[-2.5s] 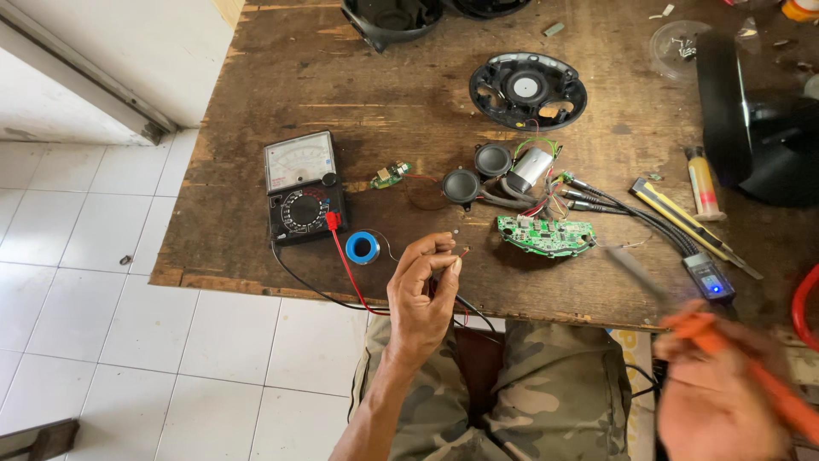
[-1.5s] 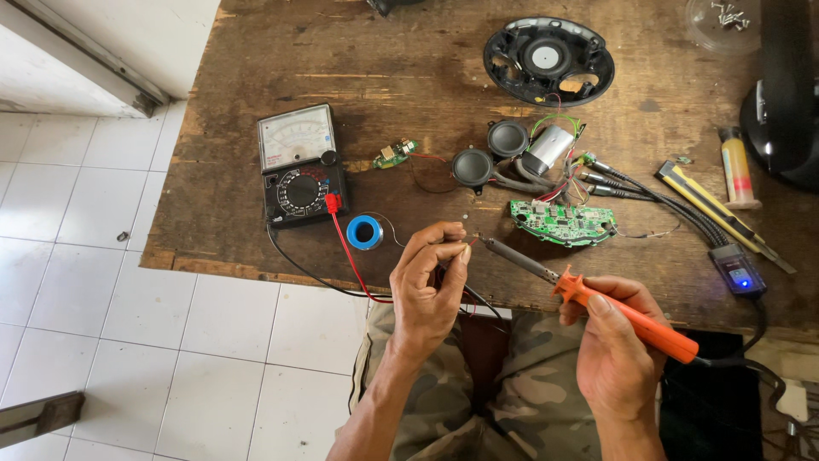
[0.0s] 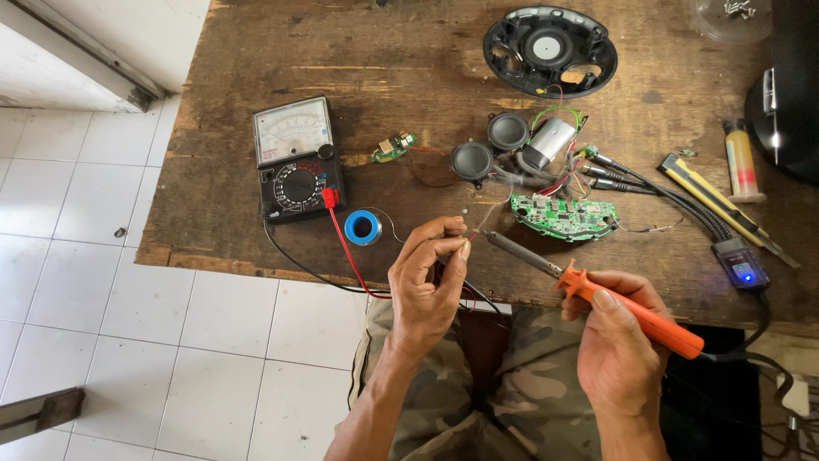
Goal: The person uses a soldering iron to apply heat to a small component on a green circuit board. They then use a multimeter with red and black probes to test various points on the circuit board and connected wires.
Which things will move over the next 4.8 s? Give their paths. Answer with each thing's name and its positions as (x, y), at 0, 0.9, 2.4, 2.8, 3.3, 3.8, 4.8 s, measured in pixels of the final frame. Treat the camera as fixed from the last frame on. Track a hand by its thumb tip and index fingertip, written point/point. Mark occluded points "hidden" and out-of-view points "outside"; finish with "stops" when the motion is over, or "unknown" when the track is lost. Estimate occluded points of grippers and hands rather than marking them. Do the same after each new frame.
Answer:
orange soldering iron: (601, 298) (605, 298) (699, 276) (710, 293) (688, 295) (689, 296) (673, 294)
short thin red wire: (439, 269) (440, 268) hidden (539, 274) stops
left hand: (463, 246)/(466, 248) (462, 246)/(466, 250) (534, 229)/(533, 232) stops
right hand: (602, 298)/(589, 280) (610, 298)/(597, 280) (708, 283)/(696, 261) (710, 293)/(699, 277) (680, 292)/(682, 276) (680, 295)/(693, 277) (663, 292)/(678, 277)

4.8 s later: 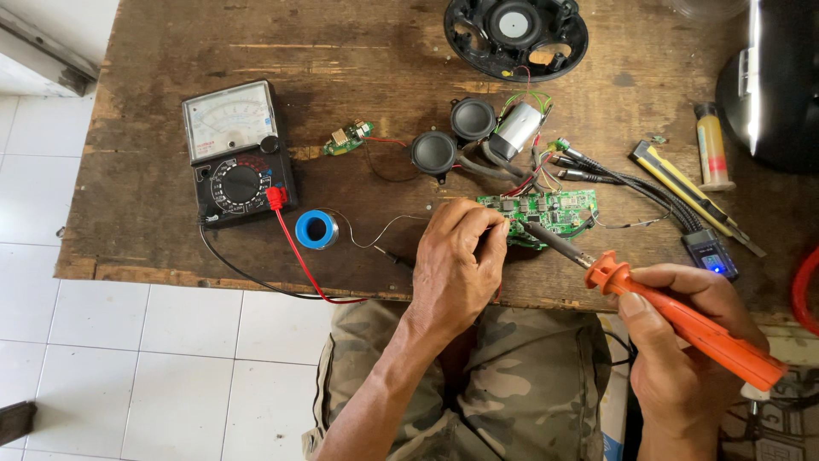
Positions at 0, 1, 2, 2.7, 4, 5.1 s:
orange soldering iron: (644, 295) (641, 293) (641, 290) (692, 304) outside hidden
short thin red wire: (502, 275) (501, 275) (500, 276) (501, 276) (503, 275) (492, 261)
right hand: (633, 293)/(648, 275) (629, 293)/(644, 273) (629, 289)/(643, 274) (686, 312)/(699, 287) outside unknown

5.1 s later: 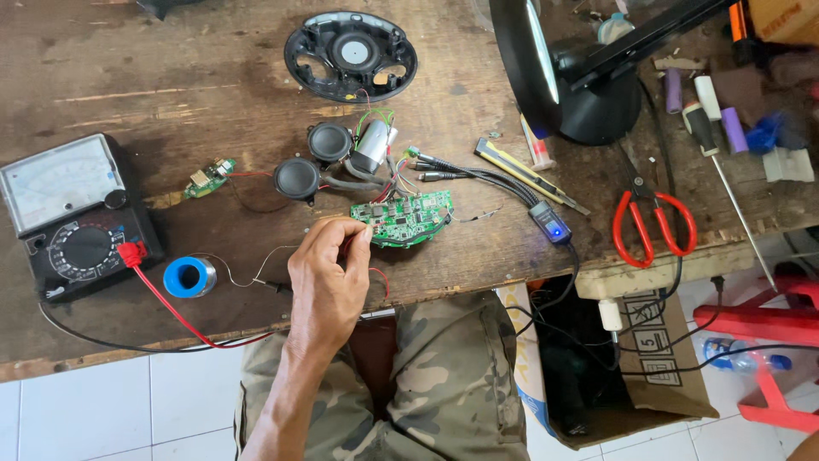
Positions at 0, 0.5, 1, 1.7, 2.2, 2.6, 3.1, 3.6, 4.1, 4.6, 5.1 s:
short thin red wire: (376, 270) (377, 271) (328, 280) stops
black multimeter probe: (283, 287) (283, 287) (283, 287) (265, 305) (347, 369) (320, 387) (367, 361) (356, 427) (358, 384) (418, 392) (375, 425)
red multimeter probe: hidden hidden hidden hidden hidden hidden hidden (287, 342) (313, 393) (400, 337) (308, 386)
left hand: (365, 228)/(368, 234) (368, 231)/(370, 233) (260, 335)/(259, 317) (277, 355)/(269, 336) (280, 345)/(280, 344) (222, 383)/(229, 362) (263, 372)/(258, 348) (302, 334)/(310, 338) (302, 388)/(324, 391) (162, 428)/(117, 411) (336, 353)/(335, 319)

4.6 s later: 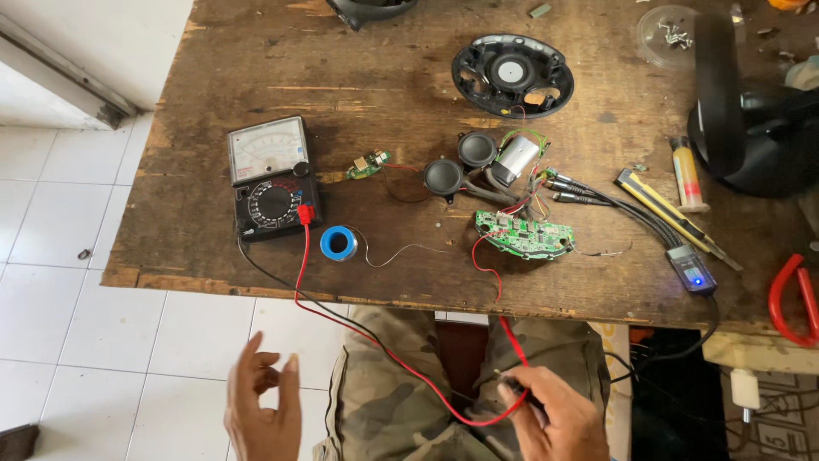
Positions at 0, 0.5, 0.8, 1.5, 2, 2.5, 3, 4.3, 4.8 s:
black multimeter probe: (526, 396) (472, 415) (611, 303) (562, 266) (560, 270) (560, 268) (562, 269) (576, 269) (576, 269)
red multimeter probe: (512, 339) (443, 356) (494, 281) (494, 275) (497, 275) (497, 277) (497, 276) (502, 298) (502, 296)
left hand: (302, 359)/(273, 335) (471, 333)/(475, 303) (504, 272)/(504, 245) (510, 261)/(508, 248) (512, 262)/(510, 247) (511, 262)/(512, 246) (511, 261)/(512, 245) (492, 281)/(513, 270) (494, 285)/(506, 282)
right hand: (505, 387)/(505, 376) outside/(487, 401) (599, 323)/(592, 307) (538, 252)/(547, 242) (533, 253)/(534, 249) (533, 252)/(535, 249) (535, 251)/(537, 250) (554, 247)/(555, 234) (556, 248)/(557, 234)

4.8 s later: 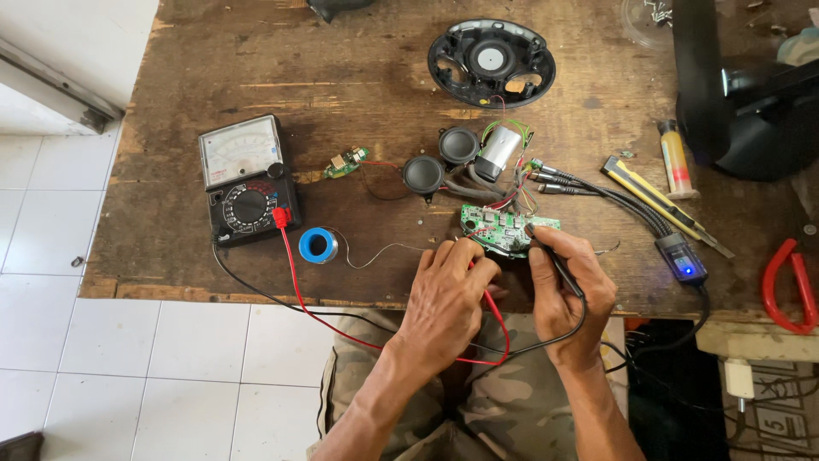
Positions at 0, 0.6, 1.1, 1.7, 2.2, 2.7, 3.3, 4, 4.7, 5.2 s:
red multimeter probe: (488, 295) (489, 296) (443, 247) (457, 247) (465, 236) stops
left hand: (479, 283)/(491, 280) (485, 304)/(498, 300) (473, 213)/(475, 217) (476, 202)/(479, 208) (481, 200)/(478, 211) (483, 203)/(477, 212) stops

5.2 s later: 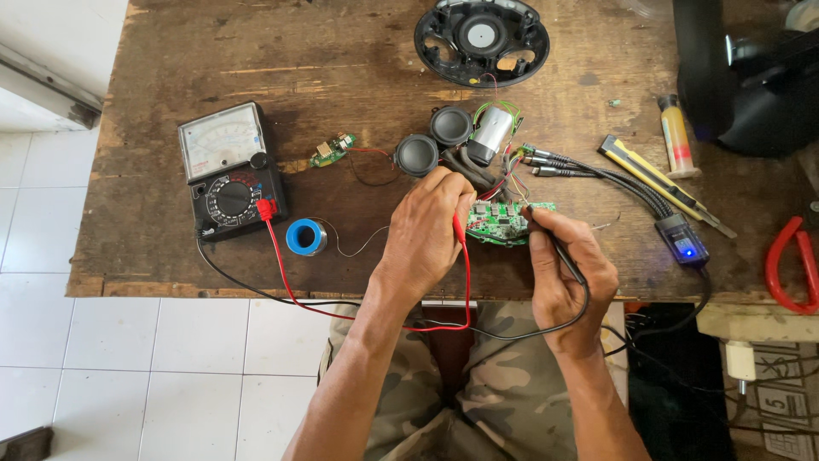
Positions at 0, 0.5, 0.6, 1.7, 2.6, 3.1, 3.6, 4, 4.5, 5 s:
black multimeter probe: (564, 257) (558, 256) (558, 257) (560, 254) (554, 257) (556, 255) (556, 251) (567, 255) (539, 200) (530, 196)
right hand: (538, 230)/(537, 219) (516, 237)/(527, 215) (515, 238)/(527, 216) (515, 240)/(528, 214) (509, 240)/(516, 221) (518, 238)/(523, 217) (523, 232)/(519, 209) (540, 230)/(538, 205) (508, 194)/(506, 190) (500, 192)/(500, 192)

